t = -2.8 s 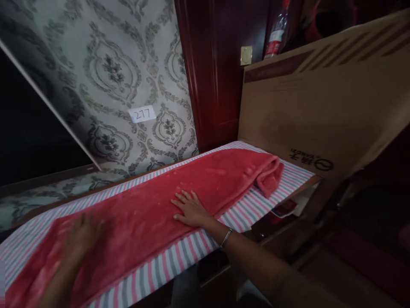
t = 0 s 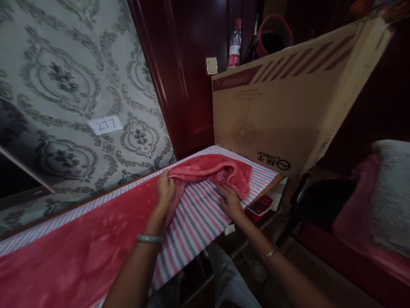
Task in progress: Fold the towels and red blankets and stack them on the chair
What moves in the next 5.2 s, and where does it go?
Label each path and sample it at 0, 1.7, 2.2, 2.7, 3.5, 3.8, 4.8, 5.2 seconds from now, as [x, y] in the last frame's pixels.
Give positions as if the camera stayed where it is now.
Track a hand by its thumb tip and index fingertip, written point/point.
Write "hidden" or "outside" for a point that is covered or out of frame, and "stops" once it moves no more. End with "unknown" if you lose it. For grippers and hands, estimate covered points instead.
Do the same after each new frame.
red fleece blanket: [141, 210] [132, 216] [131, 224] [134, 222] [135, 225] [133, 221] [138, 221] [133, 224]
left hand: [170, 178]/[175, 171] [122, 196]/[125, 194] [117, 210]/[123, 201] [120, 215]/[125, 209] [120, 219]/[124, 215] stops
right hand: [220, 199]/[215, 188] [217, 168]/[218, 163] [219, 170]/[222, 169] [217, 183]/[218, 178] [199, 163]/[198, 158] [214, 166]/[214, 160] unknown

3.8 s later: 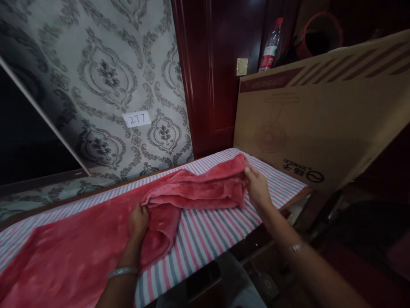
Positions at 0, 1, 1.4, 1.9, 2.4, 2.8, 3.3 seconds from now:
left hand: [144, 204]/[146, 201] [145, 203]/[147, 200] [144, 203]/[147, 200] [145, 203]/[147, 201] [142, 202]/[146, 197] [131, 181]/[138, 177] [136, 182]/[137, 184]

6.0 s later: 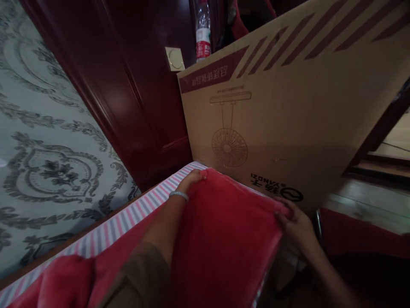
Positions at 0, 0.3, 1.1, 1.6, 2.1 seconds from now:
red fleece blanket: [125, 248] [126, 243] [98, 290] outside outside
left hand: [206, 172]/[204, 172] [205, 155]/[205, 153] [196, 282]/[202, 256] outside outside
right hand: [275, 208]/[274, 198] [292, 195]/[292, 183] [274, 197]/[272, 188] [209, 272]/[196, 261] [207, 276]/[203, 259]

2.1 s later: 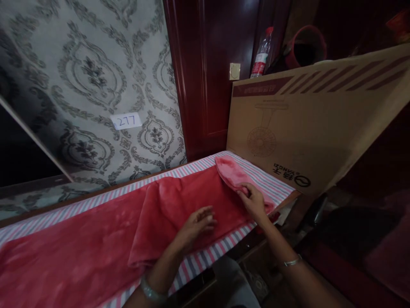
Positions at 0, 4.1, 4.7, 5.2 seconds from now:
red fleece blanket: [160, 218] [165, 209] [169, 209] [171, 205]
left hand: [213, 216]/[212, 209] [166, 230]/[166, 214] stops
right hand: [238, 192]/[235, 188] [243, 201]/[240, 200] [253, 216]/[246, 211] [252, 197]/[247, 195]

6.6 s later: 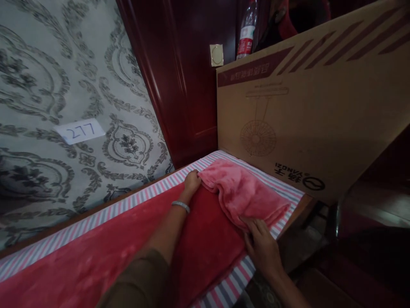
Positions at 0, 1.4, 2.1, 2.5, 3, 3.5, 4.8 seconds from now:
red fleece blanket: [154, 222] [207, 217] [213, 211] [176, 228] [167, 255] [150, 267] [140, 282]
left hand: [199, 176]/[200, 172] [221, 120]/[220, 114] [227, 130]/[226, 125] [190, 152]/[191, 147] unknown

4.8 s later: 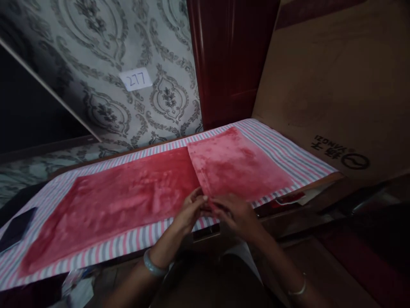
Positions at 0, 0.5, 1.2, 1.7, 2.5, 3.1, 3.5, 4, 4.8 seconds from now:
red fleece blanket: [173, 187] [178, 183] [177, 188] [170, 186] [168, 187] [167, 184] [162, 179] [164, 180] [167, 181]
left hand: [210, 198]/[209, 189] [217, 202]/[215, 196] [216, 202]/[209, 192] [220, 200]/[213, 193] [210, 206]/[207, 203] [226, 194]/[223, 177] [194, 144]/[190, 142] unknown
right hand: [219, 204]/[211, 197] [238, 138]/[239, 134] [237, 134]/[240, 137] [237, 143]/[237, 137] [234, 148]/[235, 142] [236, 155]/[239, 147] [218, 170]/[219, 156] [218, 168]/[220, 154] [246, 164]/[251, 153]

